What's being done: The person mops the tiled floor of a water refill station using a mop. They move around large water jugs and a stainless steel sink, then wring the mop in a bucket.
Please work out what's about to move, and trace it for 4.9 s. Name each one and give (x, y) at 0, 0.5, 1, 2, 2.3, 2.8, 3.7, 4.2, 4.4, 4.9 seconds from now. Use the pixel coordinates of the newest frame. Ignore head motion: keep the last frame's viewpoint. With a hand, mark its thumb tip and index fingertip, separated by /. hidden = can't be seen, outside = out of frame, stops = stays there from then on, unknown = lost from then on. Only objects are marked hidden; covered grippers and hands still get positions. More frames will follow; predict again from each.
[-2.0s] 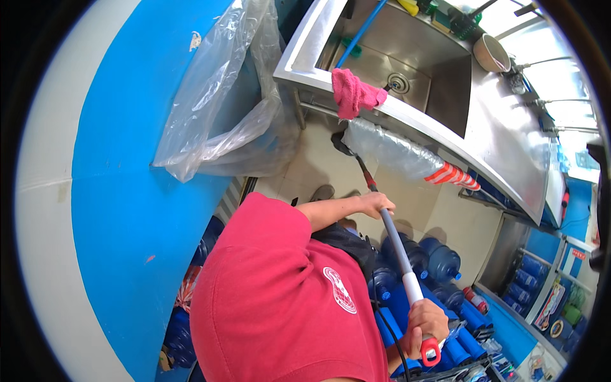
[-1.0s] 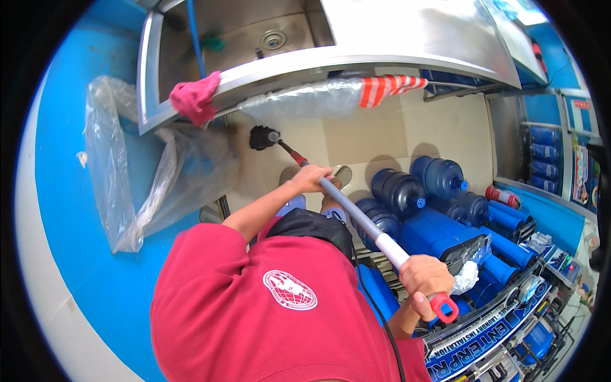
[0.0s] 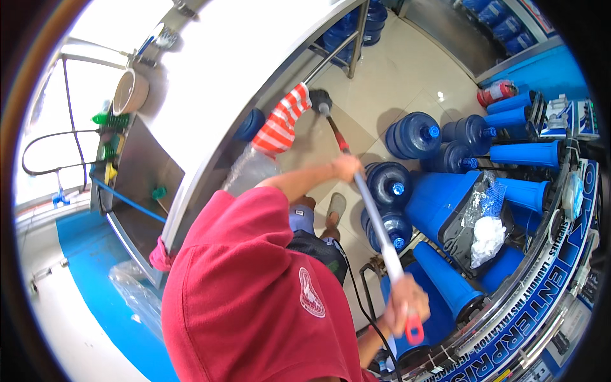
grey and red handled mop: (359, 181) (361, 179) (339, 143) (329, 169) (337, 122) (331, 155) (371, 148) (402, 114) (387, 114) (353, 174)
left hand: (353, 182)/(354, 178) (370, 222)/(366, 217) (331, 151)/(334, 148) (328, 173)/(332, 171) (331, 125)/(335, 123) (330, 162)/(333, 160) (370, 161)/(374, 158) (398, 143)/(396, 137) (381, 149)/(380, 143) (340, 192)/(346, 193)
right hand: (404, 304)/(401, 302) outside/(413, 363) (348, 245)/(346, 254) (303, 280)/(305, 287) (315, 206)/(319, 214) (281, 258)/(285, 268) (306, 213)/(309, 224) (377, 122)/(379, 135) (339, 121)/(342, 138) (268, 238)/(266, 252)

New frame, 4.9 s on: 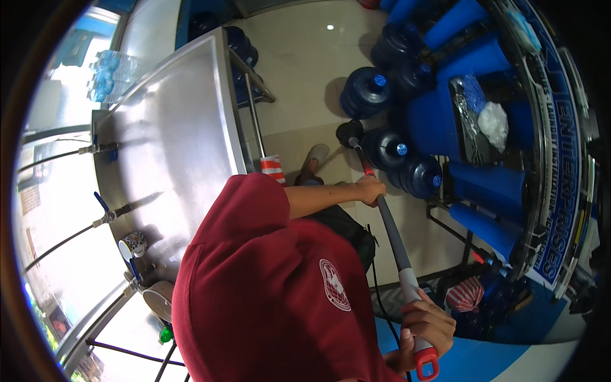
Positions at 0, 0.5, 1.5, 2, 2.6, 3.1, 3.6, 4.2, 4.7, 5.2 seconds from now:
grey and red handled mop: (380, 201) (371, 201) (297, 45) (336, 41) (354, 51) (343, 15) (379, 80) (383, 80) (387, 47) (346, 2)
left hand: (373, 201)/(376, 198) (362, 200)/(363, 195) (304, 63)/(303, 60) (341, 79)/(348, 73) (354, 83)/(359, 80) (340, 36)/(344, 26) (373, 106)/(374, 101) (370, 105)/(374, 99) (382, 75)/(384, 71) (344, 22)/(347, 17)
right hand: (402, 326)/(406, 330) (405, 339)/(413, 334) (310, 81)/(311, 73) (375, 50)/(387, 57) (411, 81)/(415, 98) (348, 24)/(352, 25) (405, 119)/(410, 126) (435, 147)/(441, 119) (458, 77)/(460, 70) (371, 10)/(379, 5)

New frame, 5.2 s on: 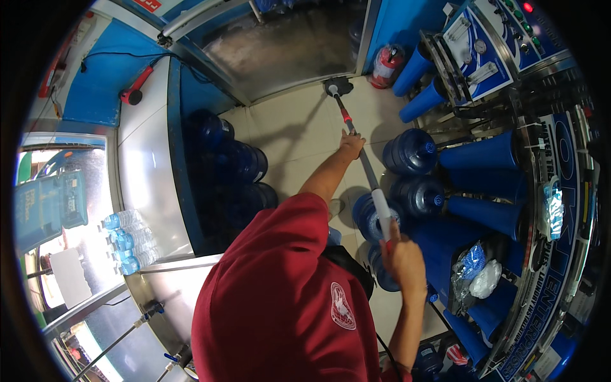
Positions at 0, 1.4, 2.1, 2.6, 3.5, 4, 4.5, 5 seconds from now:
grey and red handled mop: (363, 157) (369, 167) (374, 254) (354, 324) (311, 325) (301, 232) (280, 212) (299, 174)
left hand: (358, 155)/(361, 146) (367, 159)/(369, 154) (359, 237)/(357, 230) (346, 275)/(343, 272) (320, 281)/(315, 278) (319, 221)/(316, 225) (301, 218)/(300, 220) (314, 179)/(311, 183)
right hand: (390, 243)/(400, 223) (384, 249)/(387, 242) (450, 299)/(448, 293) outside outside (289, 106)/(306, 143) (244, 106)/(261, 124) (288, 102)/(296, 109)

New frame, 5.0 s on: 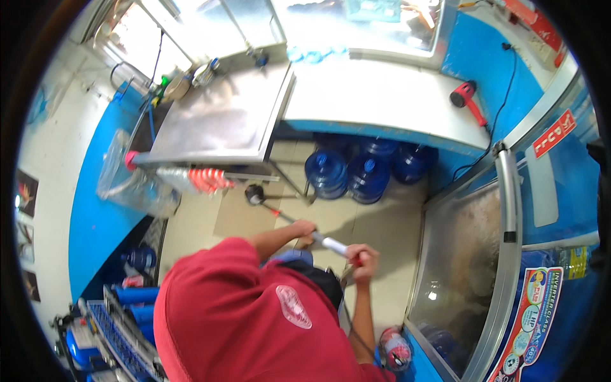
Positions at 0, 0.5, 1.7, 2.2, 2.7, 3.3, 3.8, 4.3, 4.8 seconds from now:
grey and red handled mop: (313, 234) (380, 290) (266, 210) (291, 216) (259, 204) (234, 199) (207, 192) (174, 191) (154, 181)
left hand: (313, 242)/(312, 238) (405, 312)/(402, 307) (301, 225)/(298, 223) (324, 239)/(328, 229) (273, 220)/(269, 204) (260, 215)/(256, 195) (228, 195)/(226, 192) (191, 197)/(187, 193) (170, 179)/(168, 179)
right hand: (364, 254)/(354, 258) (489, 354)/(485, 350) (296, 248)/(305, 244) (351, 269)/(355, 247) (292, 221)/(289, 209) (277, 194)/(268, 184) (203, 179)/(208, 173) (173, 182)/(174, 178) (150, 157)/(151, 162)

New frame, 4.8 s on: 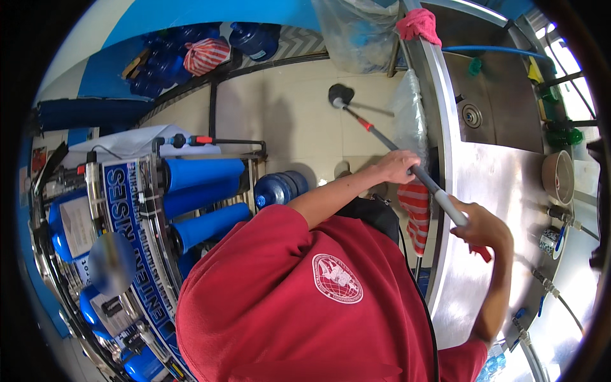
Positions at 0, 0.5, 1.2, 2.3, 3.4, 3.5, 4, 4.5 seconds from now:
grey and red handled mop: (405, 159) (372, 156) (369, 149) (314, 164) (303, 100) (301, 99) (249, 82) (232, 29)
left hand: (412, 176)/(412, 166) (368, 173)/(372, 169) (368, 163)/(369, 160) (323, 174)/(328, 171) (315, 127)/(317, 129) (312, 125)/(315, 127) (278, 107)/(281, 107) (334, 92)/(347, 98)
right hand: (454, 232)/(446, 197) (439, 199)/(436, 178) (327, 220)/(360, 208) (217, 211)/(243, 229) (138, 117)/(169, 90) (136, 117)/(166, 91) (123, 72)/(141, 64) (138, 82)/(153, 76)

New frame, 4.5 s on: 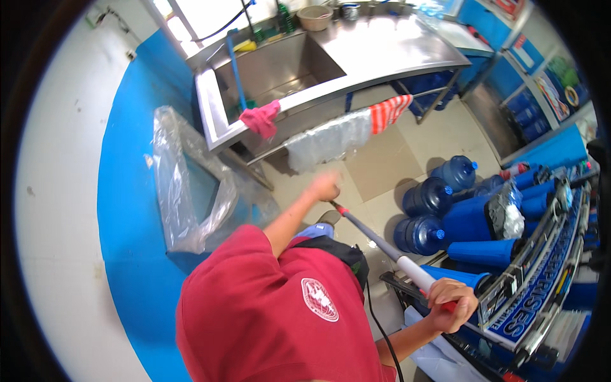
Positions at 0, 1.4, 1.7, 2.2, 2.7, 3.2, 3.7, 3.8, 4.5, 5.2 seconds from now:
grey and red handled mop: (361, 226) (381, 152) (379, 149) (362, 177) (355, 205) (360, 235) (352, 236) (347, 249) (354, 348) outside
pink cloth: (261, 118) (360, 62) (316, 74) (226, 101) (236, 105) (249, 122) (331, 154) (345, 216) (358, 316) outside
left hand: (338, 191)/(339, 179) (355, 60)/(358, 56) (306, 75)/(309, 70) (214, 90)/(222, 87) (234, 85)/(237, 82) (263, 129)/(257, 112) (323, 168)/(326, 164) (335, 228)/(350, 221) (344, 327)/(350, 329) (377, 381)/outside
right hand: (464, 300)/(442, 301) (531, 188)/(508, 191) (529, 178)/(509, 181) (522, 214)/(499, 214) (505, 272)/(483, 268) (465, 346)/(463, 333) (388, 318)/(375, 312) (382, 345)/(372, 337) outside outside

